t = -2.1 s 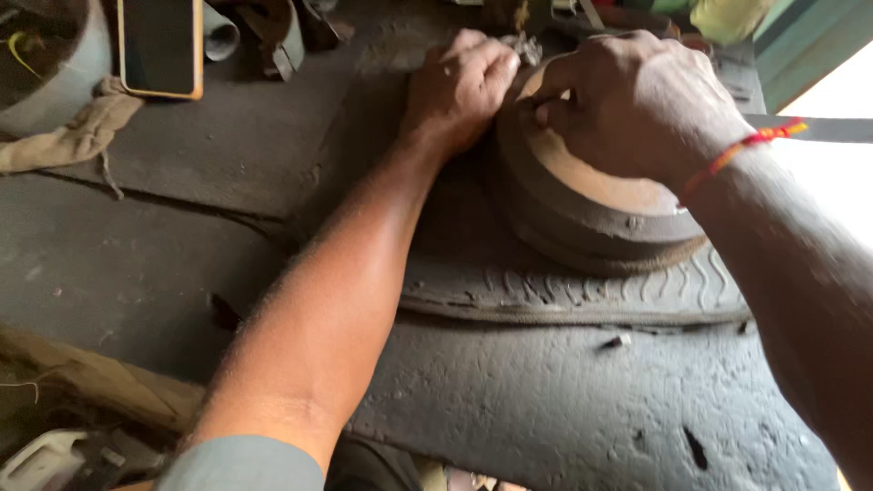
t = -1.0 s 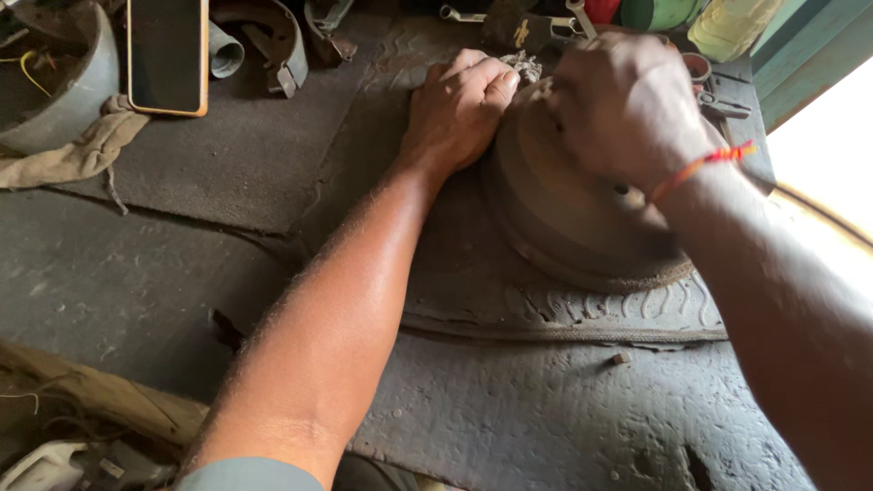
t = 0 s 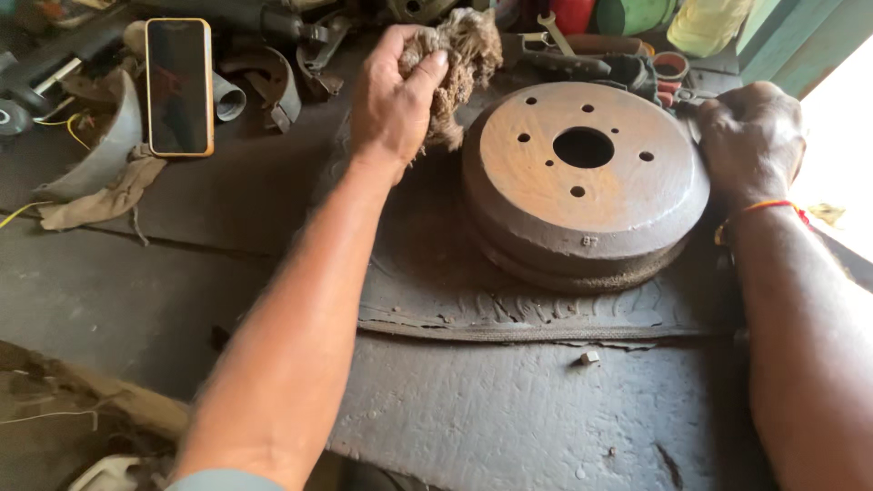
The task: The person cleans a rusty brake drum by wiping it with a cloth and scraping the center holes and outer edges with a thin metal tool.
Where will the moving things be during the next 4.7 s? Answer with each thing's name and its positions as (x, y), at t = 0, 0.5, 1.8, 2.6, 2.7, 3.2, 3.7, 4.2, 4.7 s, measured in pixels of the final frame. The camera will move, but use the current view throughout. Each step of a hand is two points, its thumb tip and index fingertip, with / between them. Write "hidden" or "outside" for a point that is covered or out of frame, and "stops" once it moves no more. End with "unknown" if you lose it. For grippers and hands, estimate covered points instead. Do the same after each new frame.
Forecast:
dirty crumpled cloth rag: (453, 65) (568, 94) (507, 132) (469, 125) (472, 123) (468, 121) (471, 120) stops
long thin metal blade: (829, 245) (802, 248) (793, 249) (815, 252) (818, 253) (822, 252) (815, 251) (811, 246) (819, 254)
left hand: (440, 57)/(438, 50) (555, 83)/(559, 65) (483, 129)/(484, 115) (461, 129)/(448, 114) (463, 127)/(451, 109) (458, 128)/(447, 117) (459, 130)/(450, 118) (463, 128)/(445, 123) (462, 132)/(444, 129)
right hand: (712, 114)/(716, 110) (685, 112)/(690, 109) (677, 118)/(684, 116) (682, 117)/(687, 107) (680, 118)/(687, 109) (677, 116)/(688, 109) (673, 116)/(682, 111) stops

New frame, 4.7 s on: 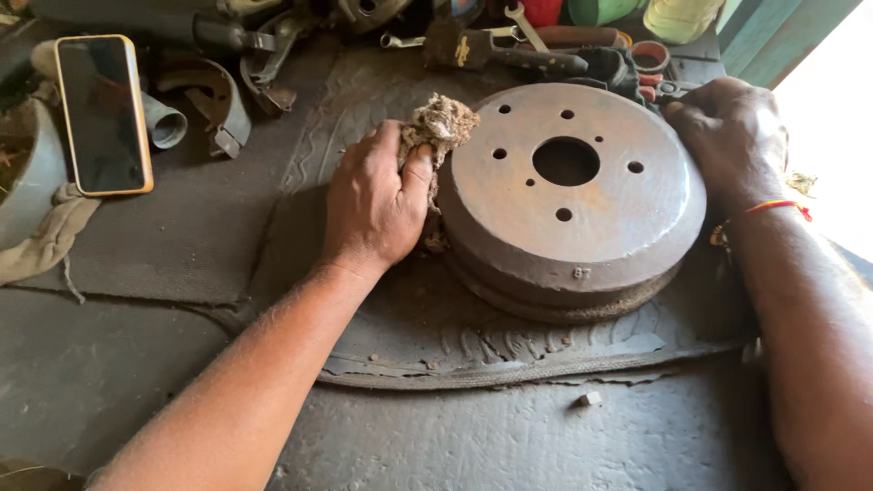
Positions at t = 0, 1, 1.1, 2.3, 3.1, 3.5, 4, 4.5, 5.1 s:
dirty crumpled cloth rag: (438, 132) (434, 115) (432, 115) (432, 111) (431, 112) (429, 112) (430, 112) (431, 108) (433, 115)
long thin metal blade: (840, 259) hidden hidden (675, 205) (686, 187) (667, 214) (670, 206) outside outside
left hand: (423, 148)/(405, 144) (446, 132)/(419, 128) (444, 130)/(416, 129) (442, 128)/(418, 133) (445, 129)/(416, 131) (438, 127)/(411, 130) (440, 128)/(416, 130) stops
right hand: (670, 109)/(680, 105) (686, 135)/(693, 126) (690, 153)/(697, 140) (621, 204)/(623, 195) (633, 194)/(634, 192) (619, 198)/(621, 192) (630, 190)/(636, 178) (636, 158)/(639, 167) (654, 149)/(643, 140)

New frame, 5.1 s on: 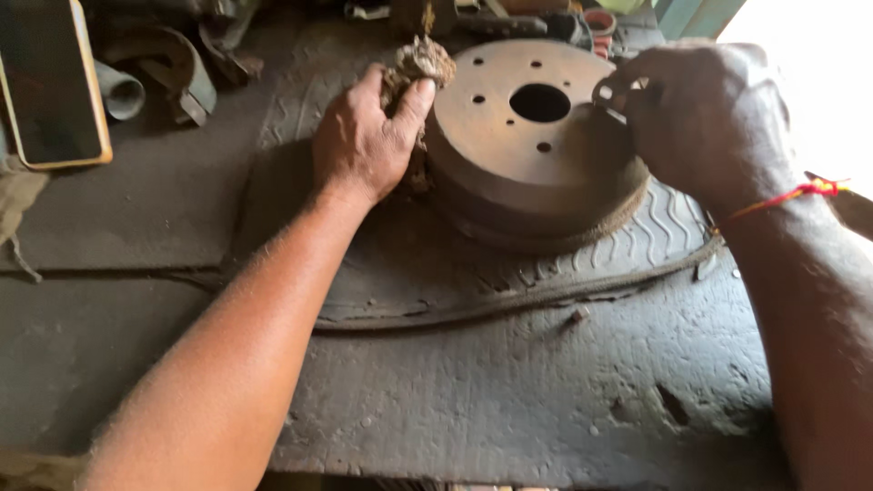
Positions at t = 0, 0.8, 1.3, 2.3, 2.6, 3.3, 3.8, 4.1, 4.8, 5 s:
dirty crumpled cloth rag: (417, 68) (415, 62) (418, 64) (421, 62) (424, 65) (423, 60) (397, 58) (332, 118) stops
long thin metal blade: (827, 194) (853, 174) (779, 128) (781, 180) (775, 182) (811, 192) (738, 32) (748, 19) outside outside
left hand: (429, 80)/(400, 88) (426, 77)/(398, 87) (429, 80)/(401, 91) (431, 77)/(404, 89) (431, 79)/(402, 87) (433, 77)/(402, 85) (374, 63)/(369, 40) (384, 56)/(368, 1) (413, 4)/(443, 40) (522, 75)/(518, 81)
right hand: (624, 86)/(613, 80) (634, 79)/(626, 72) (607, 81)/(601, 86) (576, 122)/(578, 112) (568, 122)/(565, 106) (592, 125)/(596, 121) (729, 38)/(728, 52) (742, 26)/(741, 13) (593, 96)/(641, 70) (641, 45)/outside

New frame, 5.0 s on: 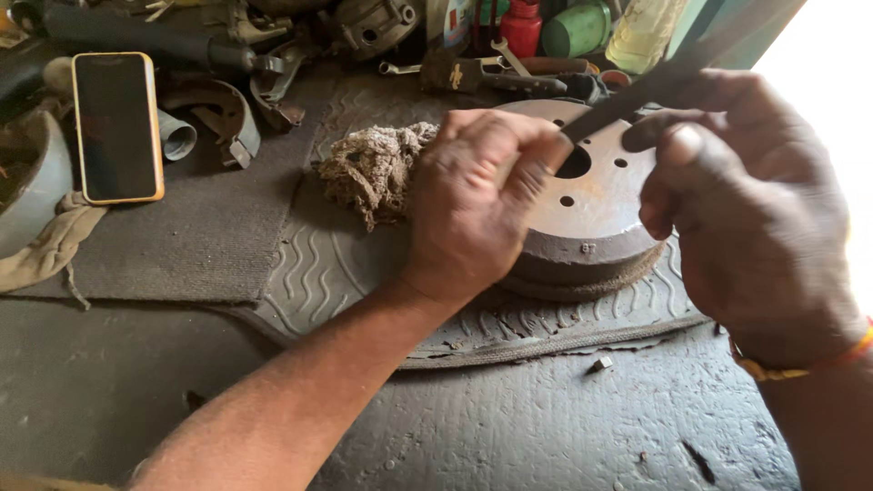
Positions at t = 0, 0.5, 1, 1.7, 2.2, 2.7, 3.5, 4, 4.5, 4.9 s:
long thin metal blade: (668, 75) (798, 159) (767, 198) (717, 171) (722, 178) (730, 180) (697, 174) (703, 167) (715, 151) (716, 177)
left hand: (563, 147)/(554, 148) (550, 173)/(548, 145) (531, 180)/(538, 154) (530, 185)/(538, 174) (530, 181)/(538, 174) (532, 176)/(540, 165) (524, 173)/(533, 164) stops
right hand: (674, 131)/(674, 88) (671, 173)/(708, 161) (641, 209)/(660, 204) (634, 192)/(663, 184) (632, 171)/(665, 164) (637, 184)/(651, 187) (614, 182)/(641, 187) (627, 181)/(655, 187) (630, 171)/(683, 151) (636, 173)/(667, 176)

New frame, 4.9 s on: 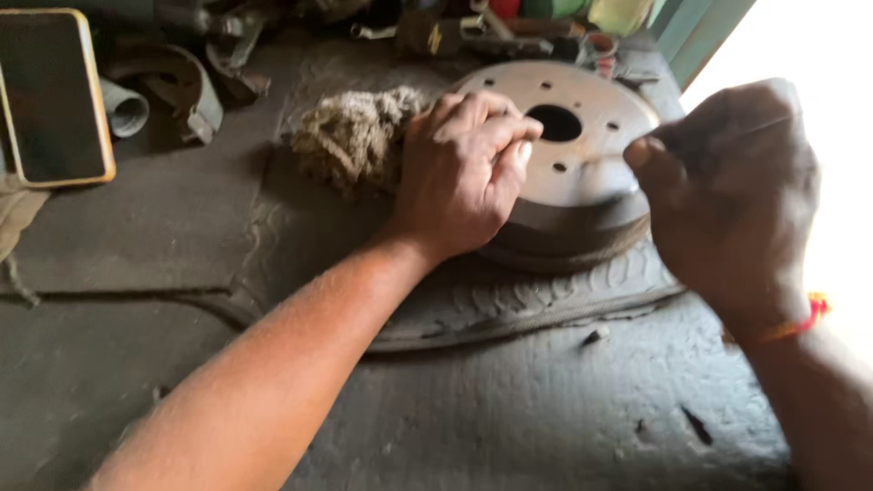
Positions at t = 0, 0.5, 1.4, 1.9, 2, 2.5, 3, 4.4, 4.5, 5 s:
long thin metal blade: (716, 139) (714, 133) (670, 117) (663, 121) (674, 132) (713, 105) (734, 98) (735, 86) (738, 91) (733, 74)
left hand: (515, 144)/(525, 134) (520, 137)/(528, 125) (504, 147)/(500, 93) (510, 152)/(506, 96) (508, 145)/(507, 88) (509, 145)/(505, 88) (503, 146)/(499, 84) (507, 151)/(499, 79) stops
right hand: (632, 137)/(665, 139) (626, 134)/(677, 120) (604, 140)/(647, 121) (583, 141)/(625, 132) (604, 144)/(650, 125) (626, 138)/(671, 112) (678, 119)/(711, 72) (683, 110)/(706, 70) (681, 103)/(705, 65) (679, 101)/(699, 53)

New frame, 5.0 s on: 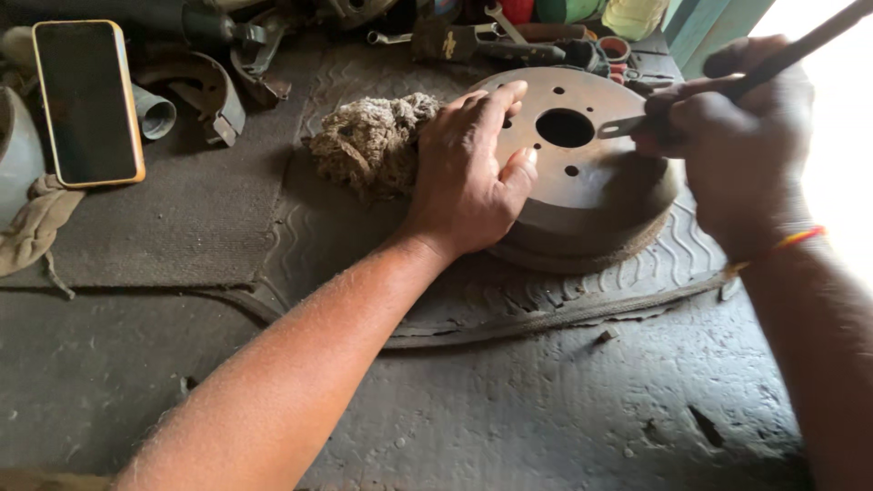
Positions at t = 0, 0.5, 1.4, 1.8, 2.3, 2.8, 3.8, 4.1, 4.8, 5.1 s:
long thin metal blade: (747, 79) (713, 81) (746, 95) (776, 97) (755, 79) (763, 61) (747, 74) (727, 67) (730, 72) (738, 76)
right hand: (693, 106)/(713, 59) (655, 122)/(678, 75) (689, 133)/(711, 84) (721, 125)/(732, 83) (705, 110)/(715, 75) (695, 84)/(704, 46) (658, 86)/(656, 94) (638, 95)/(650, 101) (636, 88)/(647, 98) (649, 93)/(652, 108)

